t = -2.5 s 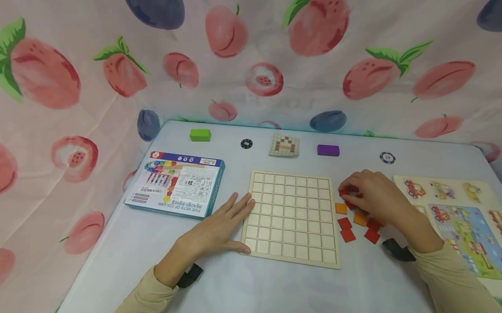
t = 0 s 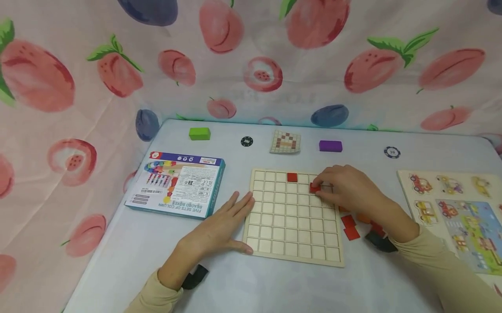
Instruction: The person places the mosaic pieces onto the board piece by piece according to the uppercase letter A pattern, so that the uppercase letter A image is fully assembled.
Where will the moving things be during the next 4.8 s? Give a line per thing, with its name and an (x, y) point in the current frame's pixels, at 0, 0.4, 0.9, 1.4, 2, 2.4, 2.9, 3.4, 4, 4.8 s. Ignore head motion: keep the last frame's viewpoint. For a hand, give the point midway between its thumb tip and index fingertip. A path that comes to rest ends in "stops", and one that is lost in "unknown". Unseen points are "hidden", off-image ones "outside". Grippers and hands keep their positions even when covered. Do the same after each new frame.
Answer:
red square tile: (315, 187) (303, 188) stops
red square tile: hidden (369, 193) (369, 193) (376, 188) (326, 200) (315, 200) stops
red square tile: (354, 202) (354, 202) (354, 202) (354, 202) (354, 202) (354, 202) (354, 202) (355, 202) (321, 211) (316, 212)
right hand: (316, 192) (308, 193) (355, 193) (372, 193) (327, 203) (317, 205) (348, 207) (353, 206) (324, 215) (315, 216)

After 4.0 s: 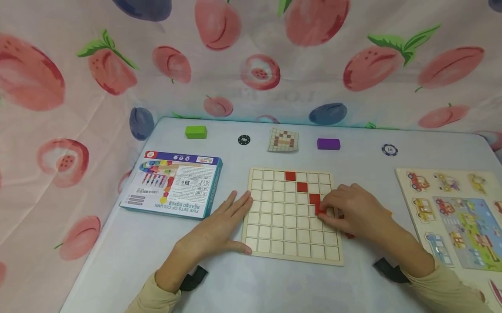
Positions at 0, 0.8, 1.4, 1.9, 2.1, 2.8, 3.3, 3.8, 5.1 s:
red square tile: (369, 204) (369, 204) (368, 204) (370, 200) (353, 202) (316, 223) stops
red square tile: (346, 220) (346, 220) (346, 220) (346, 220) (346, 220) (346, 220) (346, 220) (346, 218) (279, 185)
right hand: (323, 214) (314, 215) (361, 205) (365, 203) (350, 206) (318, 228) (348, 223) (344, 220) (291, 193)

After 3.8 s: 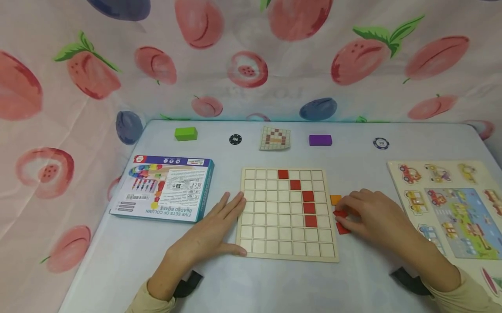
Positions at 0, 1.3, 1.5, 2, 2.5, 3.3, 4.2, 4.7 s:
red square tile: (340, 214) (272, 184) stops
red square tile: (343, 229) (343, 229) (343, 229) (343, 228) (308, 205) (260, 195) stops
red square tile: (369, 215) (369, 215) (369, 215) (369, 215) (369, 215) (369, 215) (374, 215) (315, 207)
right hand: (338, 216) (284, 192) (307, 195) (343, 232) (307, 210) (272, 204) (371, 223) (316, 210)

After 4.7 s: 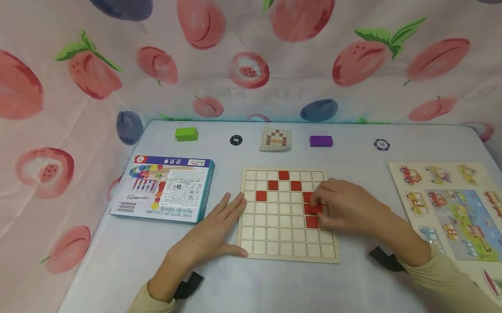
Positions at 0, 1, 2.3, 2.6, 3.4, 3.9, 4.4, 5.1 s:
red square tile: (316, 208) (260, 208) stops
red square tile: (369, 228) (369, 228) (318, 222) (270, 223) (260, 220) stops
orange square tile: (337, 200) (337, 200) (337, 200) (337, 200) (337, 200) (337, 200) (337, 199) (273, 206)
right hand: (318, 211) (266, 214) (317, 228) (272, 227) (263, 225) (326, 205) (338, 203) (275, 210)

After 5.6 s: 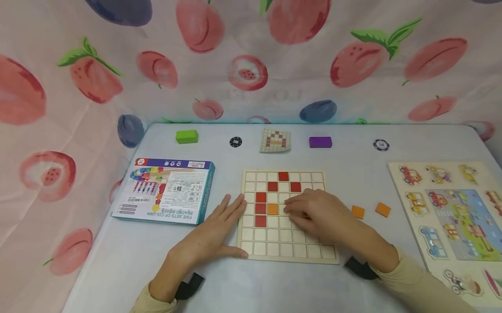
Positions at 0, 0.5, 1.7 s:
orange square tile: (358, 212) (358, 211) (284, 209)
right hand: (290, 213) (353, 213) (290, 215)

